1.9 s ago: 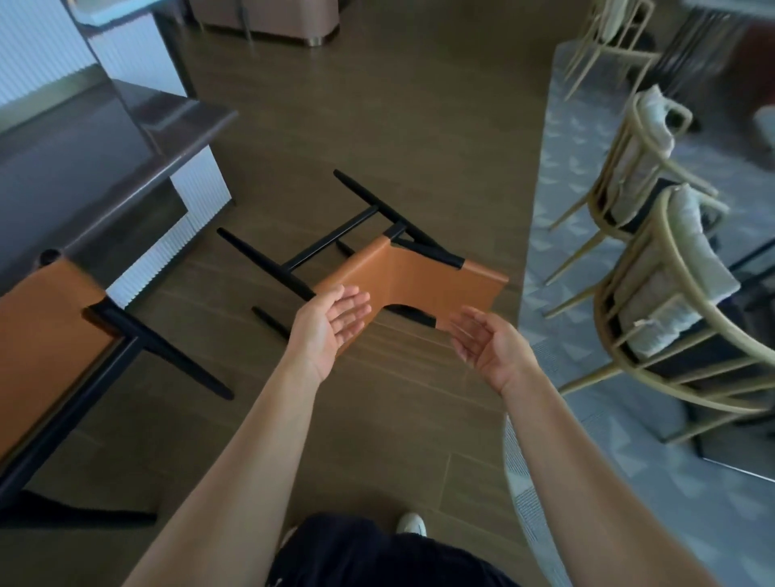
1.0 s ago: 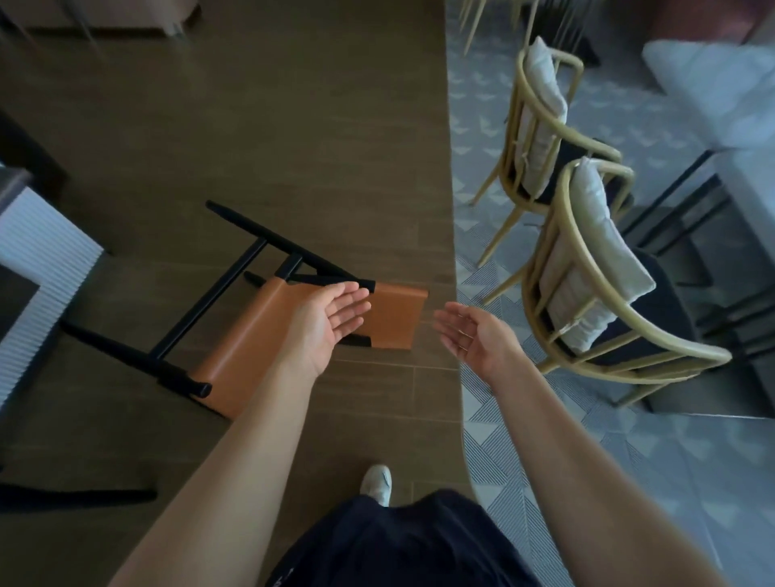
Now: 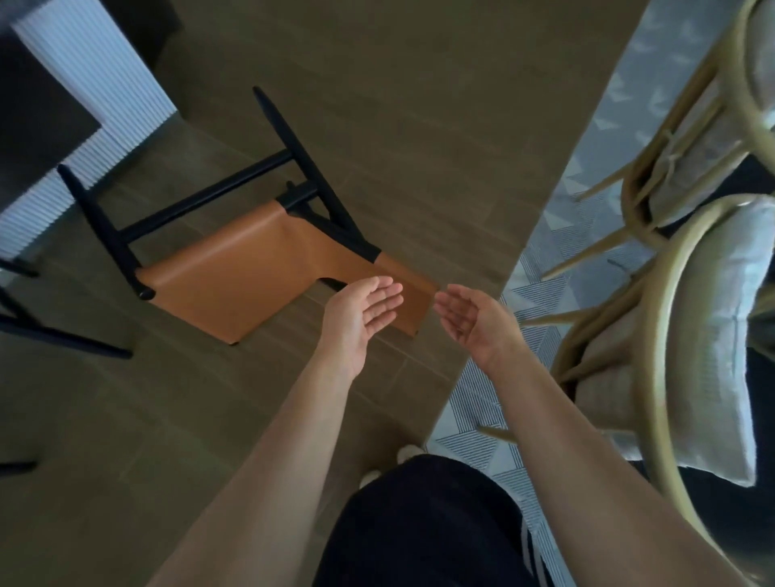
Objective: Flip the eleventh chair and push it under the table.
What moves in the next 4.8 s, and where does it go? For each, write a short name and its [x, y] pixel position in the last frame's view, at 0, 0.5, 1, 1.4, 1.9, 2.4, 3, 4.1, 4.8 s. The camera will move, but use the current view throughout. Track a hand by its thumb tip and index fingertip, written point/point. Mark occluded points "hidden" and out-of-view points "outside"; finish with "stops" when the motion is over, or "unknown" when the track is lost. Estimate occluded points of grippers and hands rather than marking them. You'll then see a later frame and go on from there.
tan leather chair with black frame: [260, 257] [260, 257] [260, 257] [321, 261] [312, 265] [296, 268] [228, 228] [155, 87] [151, 51]
left hand: [374, 282]/[391, 280] [395, 318]/[399, 315] [405, 322]/[406, 315] [403, 322]/[410, 309] [395, 317]/[401, 310] [399, 340]/[391, 327] [341, 307]/[336, 291] [232, 84]/[235, 88] [210, 32]/[208, 20]
right hand: [458, 293]/[445, 289] [437, 327]/[429, 321] [428, 324]/[424, 313] [419, 310]/[416, 310] [414, 303]/[418, 320] [397, 309]/[402, 325] [330, 265]/[339, 270] [211, 25]/[228, 18] outside

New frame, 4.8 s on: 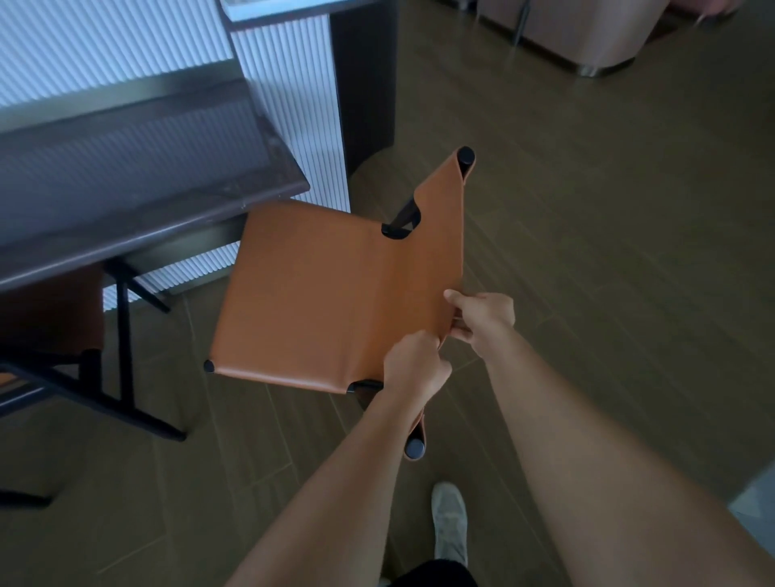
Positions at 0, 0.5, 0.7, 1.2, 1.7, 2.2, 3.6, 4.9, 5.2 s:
tan leather chair with black frame: [357, 300] [372, 260] [376, 249] [375, 218] [386, 198] [397, 198] [334, 233] [307, 223] [269, 228]
left hand: [425, 359]/[430, 364] [431, 300]/[443, 304] [436, 279]/[445, 282] [441, 237]/[438, 231] [442, 196]/[445, 198] [442, 200]/[440, 194] [356, 242]/[355, 239] [290, 259]/[280, 258] [218, 241]/[210, 243]
right hand: [444, 294]/[461, 301] [448, 249]/[455, 253] [456, 226]/[455, 237] [460, 185]/[462, 199] [456, 166]/[459, 178] [447, 170]/[439, 175] [362, 225]/[362, 234] [355, 210]/[350, 207] [301, 195]/[304, 193]

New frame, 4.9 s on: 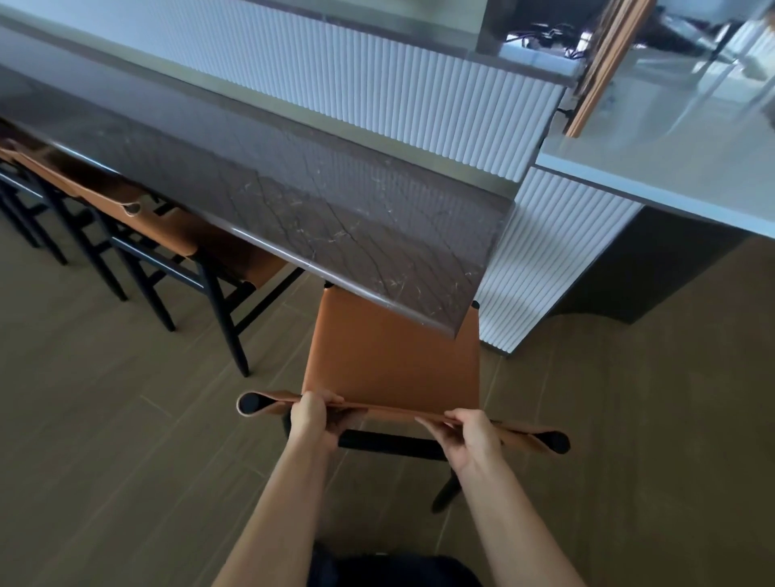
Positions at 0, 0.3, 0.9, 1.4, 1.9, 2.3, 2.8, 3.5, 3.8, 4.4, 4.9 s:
tan leather chair with black frame: [397, 381] [367, 350] [333, 327] [321, 335] [301, 335] [293, 310] [294, 284] [293, 277] [290, 285] [266, 284] [253, 283]
left hand: [341, 405]/[342, 391] [312, 339]/[314, 330] [294, 290]/[296, 290] [285, 313]/[289, 306] [254, 336]/[257, 323] [238, 299]/[249, 292] [244, 263]/[248, 252] [250, 259]/[258, 254] [246, 270]/[253, 264] [230, 272]/[234, 264] [214, 273]/[223, 266]
right hand: [444, 419]/[448, 406] [410, 361]/[424, 355] [384, 334]/[397, 331] [377, 351]/[383, 343] [344, 376]/[352, 362] [324, 333]/[344, 324] [314, 294]/[335, 296] [318, 284]/[333, 286] [312, 298]/[326, 302] [304, 308]/[318, 303] [286, 310]/[299, 301]

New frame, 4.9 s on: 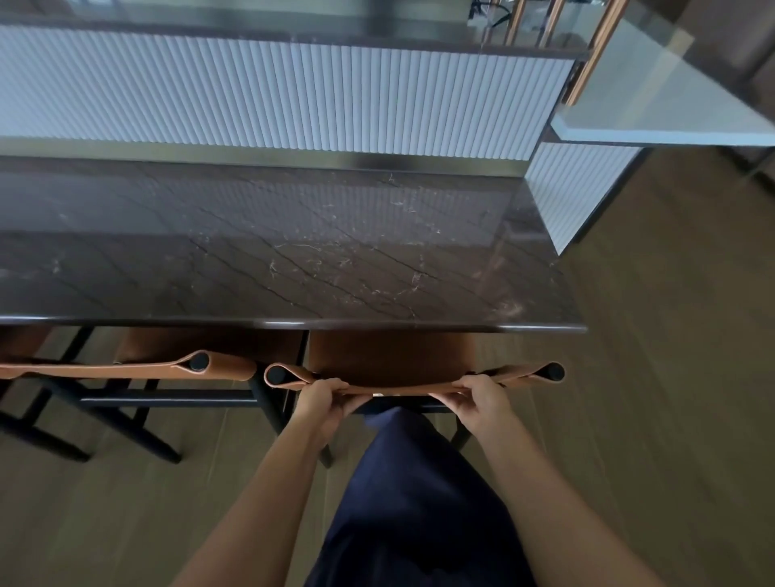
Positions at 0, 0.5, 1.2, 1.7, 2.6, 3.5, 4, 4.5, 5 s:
left hand: [346, 389]/[345, 375] [345, 377]/[344, 362] [362, 361]/[360, 350] [357, 363]/[353, 353] [339, 369]/[335, 361] [347, 381]/[344, 367] [340, 367]/[339, 354] [344, 345]/[347, 345] [252, 404]/[260, 402]
right hand: [452, 388]/[459, 372] [447, 384]/[455, 367] [460, 367]/[466, 356] [458, 363]/[458, 361] [454, 363]/[451, 367] [452, 369]/[453, 366] [449, 355]/[450, 350] [448, 343]/[448, 353] [387, 376]/[366, 391]

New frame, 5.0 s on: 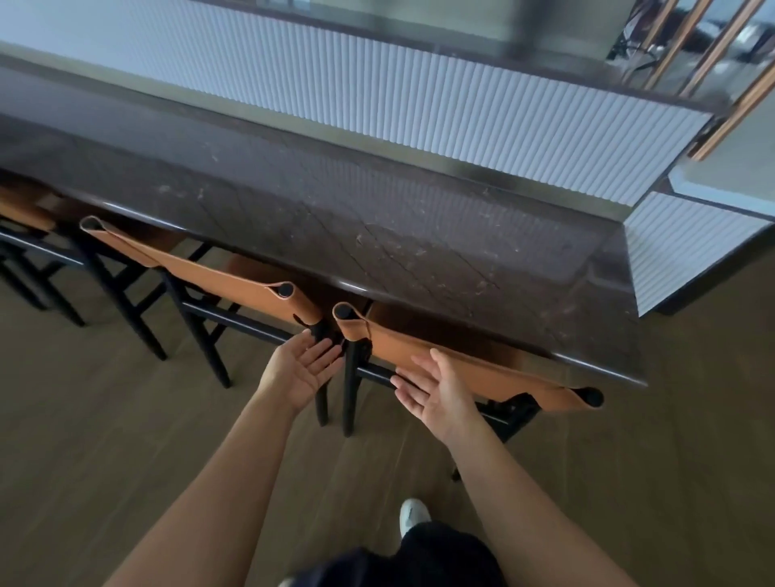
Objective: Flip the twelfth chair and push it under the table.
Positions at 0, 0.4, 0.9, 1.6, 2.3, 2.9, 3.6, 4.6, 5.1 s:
tan leather chair with black frame: [236, 297] [236, 297] [236, 297] [236, 297] [245, 299] [231, 295] [226, 295] [224, 296] [220, 290]
left hand: [314, 335]/[317, 339] [180, 343]/[205, 347] [139, 276]/[164, 293] [133, 227]/[147, 246] [144, 258]/[143, 248] [121, 249]/[126, 241] [111, 251]/[109, 238] [113, 252]/[112, 243] [105, 238]/[116, 235]
right hand: [430, 351]/[407, 359] [310, 366]/[286, 370] [244, 303]/[245, 322] [234, 277]/[239, 282] [239, 283]/[247, 278] [218, 270]/[229, 269] [207, 275]/[219, 269] [207, 275]/[220, 268] [193, 267]/[208, 260]

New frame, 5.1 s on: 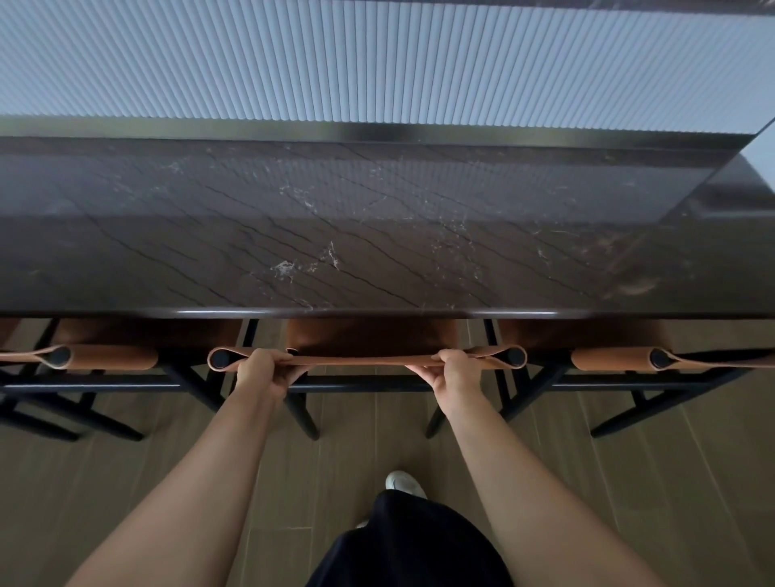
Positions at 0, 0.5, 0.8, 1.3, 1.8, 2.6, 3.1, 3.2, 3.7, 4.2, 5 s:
tan leather chair with black frame: [369, 357] [382, 359] [391, 356] [399, 350] stops
left hand: [289, 364]/[282, 350] [304, 364]/[295, 352] [322, 360]/[314, 347] [316, 341]/[318, 348] [271, 407]/[284, 394] [66, 572]/[102, 537] outside outside outside outside outside
right hand: [430, 361]/[441, 346] [448, 364]/[459, 351] [460, 353]/[469, 343] [462, 349]/[461, 354] [442, 384]/[426, 381] [250, 467]/[228, 474] [15, 508]/[7, 511] outside outside outside/[16, 348] [33, 361]/[57, 347]

